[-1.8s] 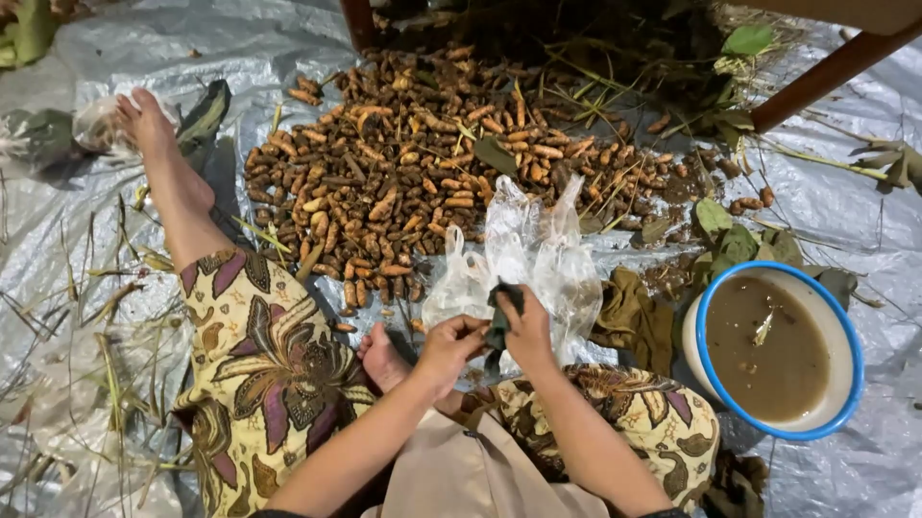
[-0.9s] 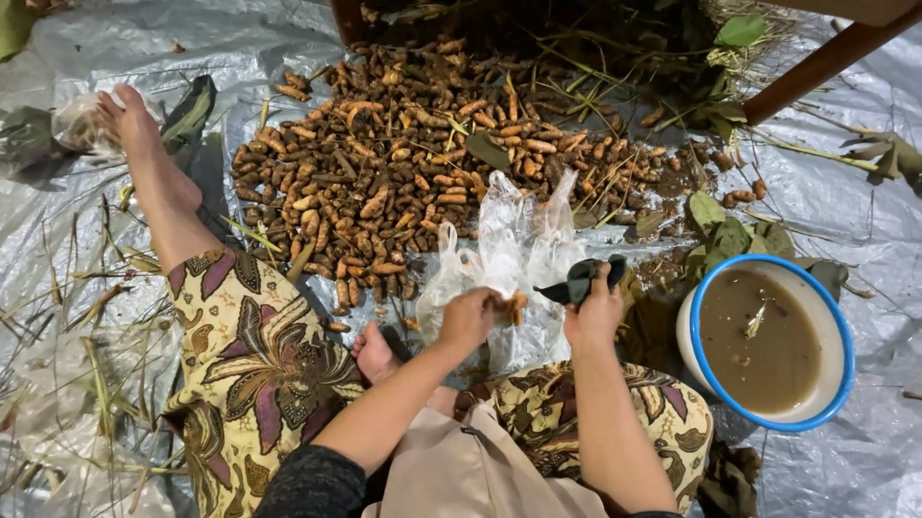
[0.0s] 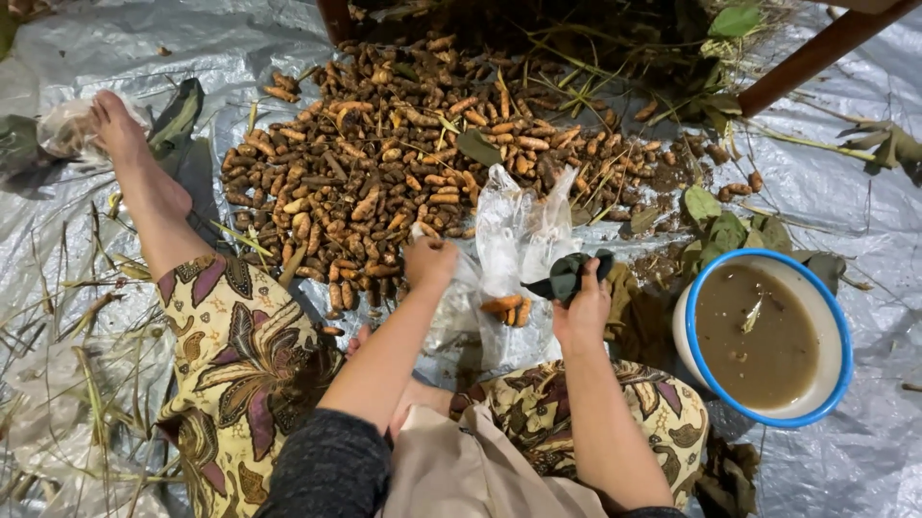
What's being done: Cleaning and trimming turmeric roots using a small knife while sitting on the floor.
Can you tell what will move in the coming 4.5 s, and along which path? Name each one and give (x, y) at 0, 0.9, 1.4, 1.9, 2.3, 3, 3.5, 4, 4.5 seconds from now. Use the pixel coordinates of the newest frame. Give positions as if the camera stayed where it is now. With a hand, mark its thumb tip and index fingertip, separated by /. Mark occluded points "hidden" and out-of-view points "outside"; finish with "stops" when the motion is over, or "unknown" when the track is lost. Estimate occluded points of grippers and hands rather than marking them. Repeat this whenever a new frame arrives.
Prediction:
dark green scrubbing cloth: (569, 275) (458, 344) (463, 309) (500, 287) (480, 302) (486, 304) (479, 306) (479, 314) (497, 309)
turmeric root: hidden hidden (446, 302) (467, 305) (457, 306) (460, 307) (452, 307) (455, 307) (467, 318)
left hand: (453, 245)/(445, 248) (427, 232)/(426, 233) (454, 311)/(462, 299) (469, 313)/(467, 306) (466, 312)/(465, 297) (473, 314)/(464, 298) (460, 315)/(461, 296) (451, 312)/(458, 297) (465, 323)/(472, 307)
right hand: (604, 262)/(585, 267) (468, 352)/(477, 344) (462, 317)/(458, 279) (507, 275)/(501, 279) (482, 285)/(481, 291) (491, 278)/(488, 294) (481, 280)/(483, 297) (476, 296)/(479, 305) (482, 313)/(489, 302)

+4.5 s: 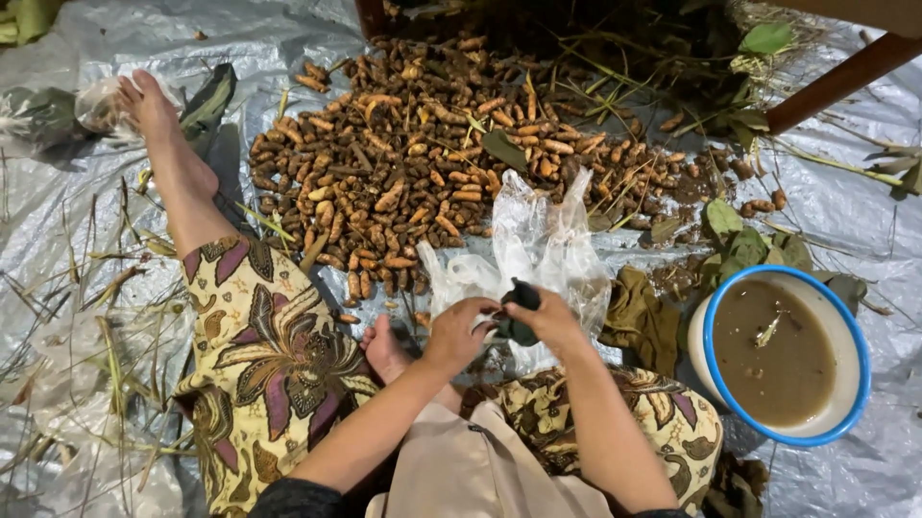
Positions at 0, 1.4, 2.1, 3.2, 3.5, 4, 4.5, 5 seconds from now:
dark green scrubbing cloth: (520, 309) (507, 298) (509, 300) (505, 296) (504, 307) (496, 313) (506, 310) (560, 288)
turmeric root: (491, 315) (486, 314) (488, 307) (476, 310) (483, 314) (481, 318) (484, 315) (550, 279)
left hand: (488, 320)/(497, 304) (481, 307)/(489, 318) (477, 301)/(483, 292) (485, 315)/(480, 300) (486, 315)/(485, 308) (477, 312)/(480, 316) (489, 316)/(482, 304) (350, 276)/(345, 267)
right hand: (506, 311)/(512, 302) (506, 280)/(507, 289) (504, 282)/(507, 295) (492, 291)/(497, 281) (503, 282)/(506, 299) (490, 293)/(495, 303) (493, 297)/(502, 298) (562, 275)/(568, 282)

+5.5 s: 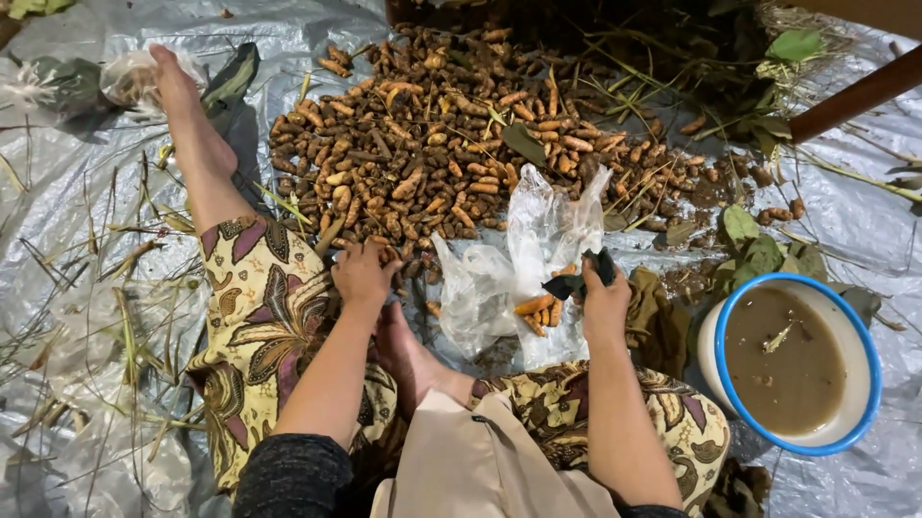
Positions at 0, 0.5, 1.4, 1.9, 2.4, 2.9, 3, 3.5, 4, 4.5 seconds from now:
dark green scrubbing cloth: (579, 278) (579, 273) (509, 282) (538, 283) (526, 287) (524, 292) (531, 284) (525, 289) (520, 306) (566, 277)
turmeric root: hidden hidden (471, 281) (503, 299) (504, 295) (497, 298) (497, 290) (498, 291) (495, 305) hidden
left hand: (400, 265)/(377, 250) (370, 250)/(347, 247) (475, 294)/(477, 282) (500, 307)/(505, 291) (503, 289)/(504, 277) (502, 299)/(504, 296) (491, 288)/(495, 284) (488, 287)/(493, 294) (502, 305)/(495, 303) (395, 255)/(375, 245)
right hand: (588, 259)/(592, 261) (589, 255)/(592, 256) (491, 287)/(498, 261) (555, 263)/(527, 264) (532, 271)/(524, 288) (522, 273)/(520, 292) (533, 271)/(525, 280) (527, 267)/(513, 274) (507, 299)/(518, 300) (562, 273)/(573, 273)

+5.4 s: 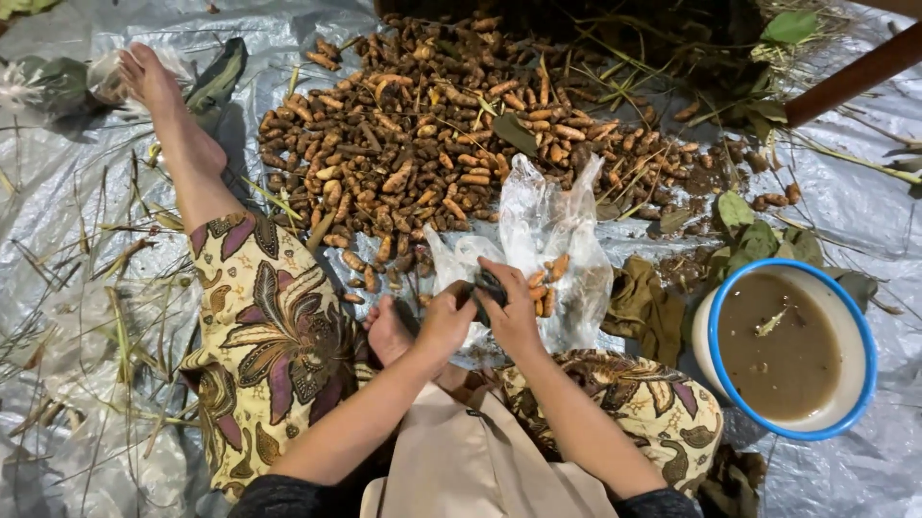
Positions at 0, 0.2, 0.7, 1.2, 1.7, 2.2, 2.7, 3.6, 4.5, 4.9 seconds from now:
dark green scrubbing cloth: (488, 286) (501, 282) (502, 289) (499, 299) (516, 285) (577, 261) (494, 288) (516, 287) stops
turmeric root: (462, 295) (480, 302) (475, 297) (474, 299) hidden hidden hidden hidden hidden hidden
turmeric root: hidden hidden hidden hidden hidden hidden (474, 292) (483, 296) (482, 291) (492, 303)
left hand: (481, 296)/(483, 295) (490, 308)/(491, 309) (480, 301)/(481, 292) (479, 295)/(482, 291) (493, 304)/(481, 264) (389, 263)/(378, 255) (476, 291)/(489, 290) (498, 302)/(484, 275) (478, 278)/(481, 270) (505, 300)/(499, 298)
right hand: (479, 286)/(481, 258) (496, 270)/(501, 272) (491, 280)/(498, 287) (484, 286)/(489, 292) (499, 282)/(505, 283) (572, 250)/(581, 257) (489, 283)/(488, 263) (505, 274)/(507, 276) (507, 274)/(508, 278) (516, 271)/(510, 287)

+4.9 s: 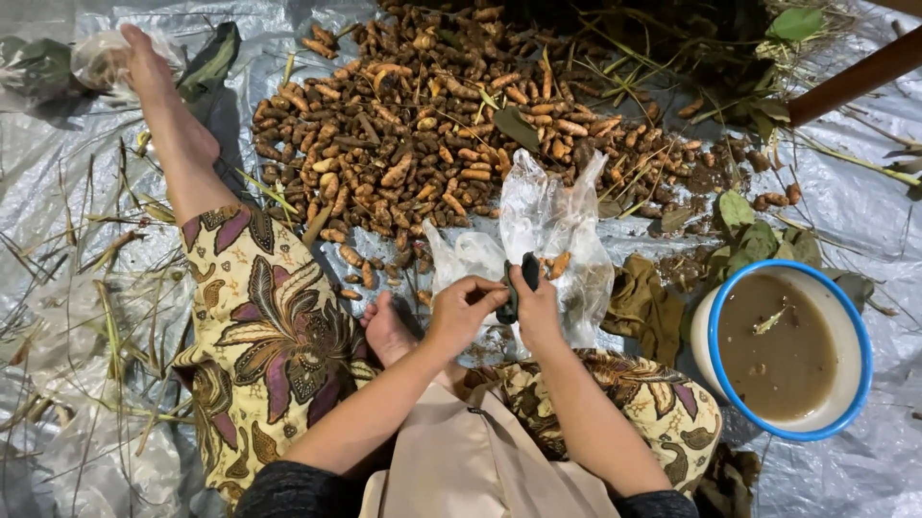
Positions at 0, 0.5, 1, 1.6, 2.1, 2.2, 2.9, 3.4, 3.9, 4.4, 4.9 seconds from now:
dark green scrubbing cloth: (519, 285) (553, 271) (585, 256) (503, 279) (515, 268) (515, 274) (510, 280) (504, 287) (512, 281) (560, 280) (565, 256)
left hand: (506, 292)/(501, 290) (458, 275)/(451, 268) (378, 271)/(357, 271) (486, 291)/(490, 290) (491, 288)/(491, 277) (489, 292)/(491, 279) (488, 290)/(492, 286) (481, 286)/(489, 289) (489, 292)/(489, 299) (478, 244)/(482, 240) (453, 221)/(448, 212)
right hand: (517, 264)/(511, 279) (540, 266)/(552, 272) (583, 238)/(592, 244) (493, 274)/(497, 263) (495, 274)/(515, 262) (498, 277)/(513, 271) (490, 275)/(505, 285) (485, 287)/(503, 287) (495, 275)/(511, 285) (549, 284)/(568, 289) (563, 252)/(568, 257)

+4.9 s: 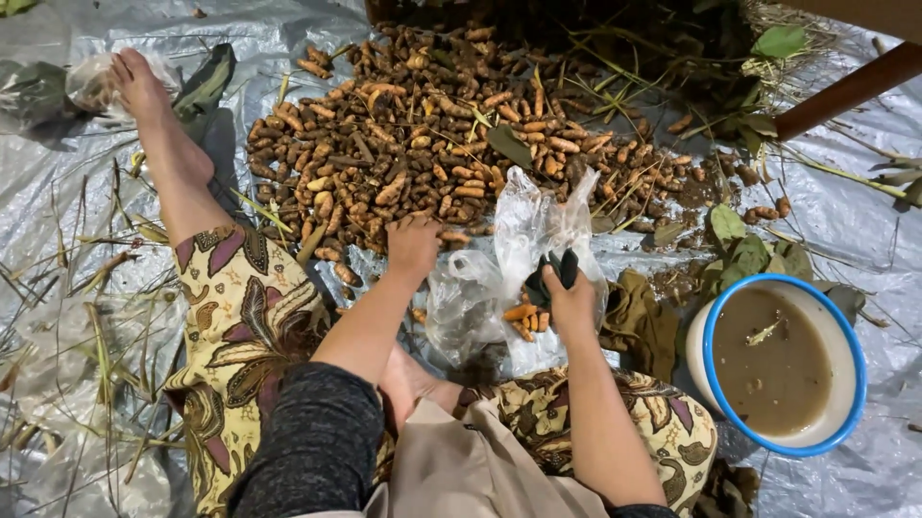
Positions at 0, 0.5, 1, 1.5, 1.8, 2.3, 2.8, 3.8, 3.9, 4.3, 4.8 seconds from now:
dark green scrubbing cloth: (552, 275) (491, 297) (527, 286) (533, 289) (511, 296) (495, 309) (515, 302) (545, 280) (518, 287) (533, 280) (490, 305)
turmeric root: (451, 236) (460, 302) (495, 300) (496, 311) (484, 321) (466, 303) (486, 315) hidden hidden hidden hidden
turmeric root: hidden hidden hidden hidden hidden hidden hidden (440, 241) (474, 280) (505, 316) (472, 292)
left hand: (440, 241)/(435, 232) (467, 312)/(470, 315) (487, 305)/(486, 309) (485, 302)/(481, 314) (485, 308)/(482, 317) (472, 296)/(473, 293) (491, 310)/(490, 318) (445, 246)/(452, 257) (472, 286)/(478, 289) (496, 326)/(505, 322) (471, 292)/(479, 292)
right hand: (550, 272)/(555, 276) (477, 305)/(488, 267) (537, 267)/(528, 281) (533, 269)/(513, 278) (494, 286)/(505, 286) (467, 308)/(479, 278) (489, 298)/(506, 306) (544, 269)/(540, 255) (522, 279)/(526, 254) (526, 276)/(522, 280) (475, 305)/(489, 264)

